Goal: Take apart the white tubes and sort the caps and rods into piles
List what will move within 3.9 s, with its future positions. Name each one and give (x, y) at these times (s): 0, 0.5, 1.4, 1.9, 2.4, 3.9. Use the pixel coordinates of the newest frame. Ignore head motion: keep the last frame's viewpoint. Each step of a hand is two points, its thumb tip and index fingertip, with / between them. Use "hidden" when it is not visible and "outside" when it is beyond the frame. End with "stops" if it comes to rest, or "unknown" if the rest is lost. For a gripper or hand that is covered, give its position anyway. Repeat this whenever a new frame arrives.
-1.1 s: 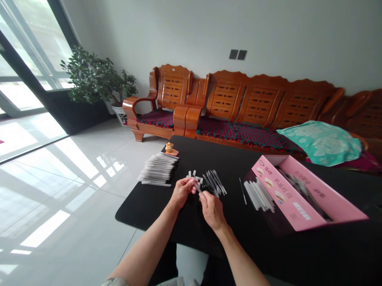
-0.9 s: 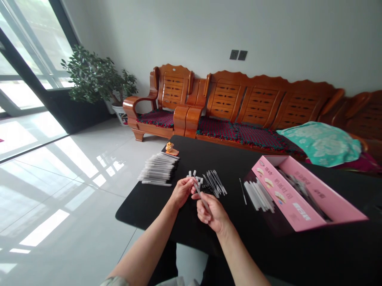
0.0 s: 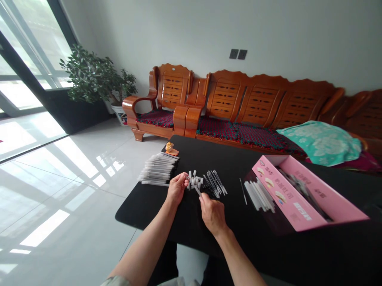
white tube: (199, 192) (257, 191) hidden hidden hidden hidden
white tube: hidden hidden hidden (153, 182) (173, 182) (193, 181)
left hand: (189, 175)/(192, 177) (191, 179)/(188, 177) (182, 182)/(184, 180) (167, 189)/(171, 188) (188, 187)/(191, 187) (195, 179)/(196, 182)
right hand: (201, 197)/(199, 201) (256, 192)/(255, 195) (225, 188)/(224, 185) (224, 188)/(223, 185) (212, 194)/(210, 188) (208, 195)/(206, 194)

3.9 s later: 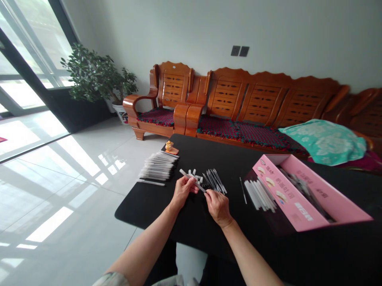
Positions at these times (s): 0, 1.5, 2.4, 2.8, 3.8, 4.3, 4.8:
white tube: (192, 180) (192, 181) (192, 180) (191, 180) (182, 176) stops
thin gray rod: (243, 190) (243, 190) (243, 190) (243, 190) (243, 190) (238, 181) (242, 185)
left hand: (195, 178)/(196, 181) (195, 178)/(195, 181) (194, 177)/(195, 181) (194, 178)/(195, 181) (186, 173)/(187, 176) stops
right hand: (207, 194)/(205, 193) (207, 193)/(205, 193) (205, 193)/(205, 192) (205, 194)/(205, 192) (214, 191)/(211, 191) (244, 193)/(243, 195) (242, 193)/(242, 194)

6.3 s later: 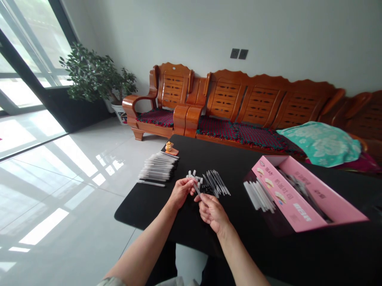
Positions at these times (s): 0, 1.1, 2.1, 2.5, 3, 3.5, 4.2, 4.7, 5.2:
white tube: (200, 196) (250, 191) hidden hidden hidden hidden hidden hidden hidden
white tube: (152, 184) (152, 184) (152, 184) (147, 186) (196, 183) (205, 181) (198, 181) stops
left hand: (194, 180)/(197, 183) (191, 179)/(191, 179) (171, 183)/(175, 184) (159, 189)/(163, 188) (206, 188)/(212, 189) (201, 180)/(203, 182) (198, 177)/(199, 180) stops
right hand: (202, 192)/(196, 200) (249, 194)/(248, 193) (225, 189)/(225, 188) (224, 189)/(224, 188) (216, 193)/(213, 191) (216, 194)/(212, 191) (211, 195)/(209, 194) stops

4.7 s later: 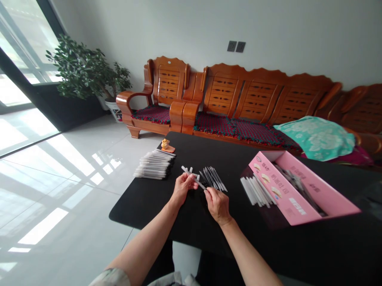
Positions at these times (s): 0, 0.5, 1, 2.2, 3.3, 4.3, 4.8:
white tube: (193, 178) (193, 178) (192, 178) (191, 176) (177, 170) (199, 196) (199, 197)
left hand: (194, 175)/(195, 177) (194, 175)/(195, 177) (194, 174)/(195, 177) (192, 173)/(192, 177) (178, 169)/(180, 170) (195, 178)/(199, 183) (192, 176)/(195, 182)
right hand: (207, 191)/(206, 191) (207, 191)/(206, 189) (206, 191)/(206, 189) (208, 191)/(206, 191) (221, 188)/(220, 191) (200, 191)/(192, 197) (197, 189)/(190, 194)

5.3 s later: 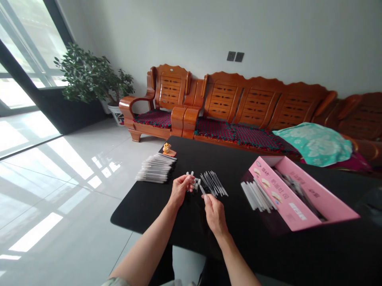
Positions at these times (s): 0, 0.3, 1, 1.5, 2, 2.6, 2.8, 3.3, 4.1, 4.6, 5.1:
white tube: (203, 191) (241, 190) hidden hidden hidden hidden hidden hidden hidden hidden hidden
white tube: hidden hidden hidden hidden (154, 181) (151, 185) (171, 185) (199, 180) (192, 181) stops
left hand: (190, 176)/(193, 177) (192, 178)/(191, 176) (191, 179)/(191, 176) (174, 177)/(177, 175) (159, 183)/(162, 179) (166, 183)/(168, 183) (182, 186)/(186, 185) (202, 188)/(204, 185) (193, 177)/(195, 182) stops
right hand: (206, 196)/(201, 198) (243, 193)/(242, 193) (230, 185)/(230, 185) (223, 187)/(223, 186) (223, 187)/(223, 187) (222, 188)/(222, 187) (216, 190)/(214, 188) (210, 192)/(208, 191) (206, 194)/(203, 195) (206, 194)/(204, 194) (204, 194)/(204, 191)

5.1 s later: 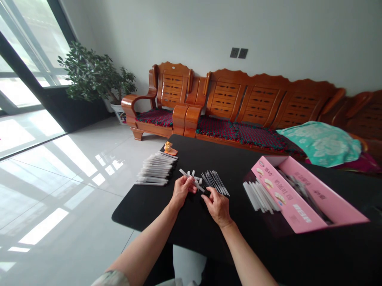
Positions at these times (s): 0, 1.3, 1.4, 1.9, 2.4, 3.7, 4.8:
white tube: (192, 180) (192, 180) (192, 180) (187, 178) (174, 174) (201, 201) (197, 192)
left hand: (194, 177)/(195, 181) (194, 177)/(194, 182) (193, 177)/(194, 181) (189, 175)/(190, 178) (177, 171)/(180, 173) (196, 184)/(200, 185) (193, 180)/(196, 183)
right hand: (205, 194)/(206, 191) (205, 194)/(205, 192) (207, 194)/(205, 193) (211, 191)/(210, 189) (222, 190)/(221, 191) (203, 197)/(194, 203) (198, 192)/(193, 198)

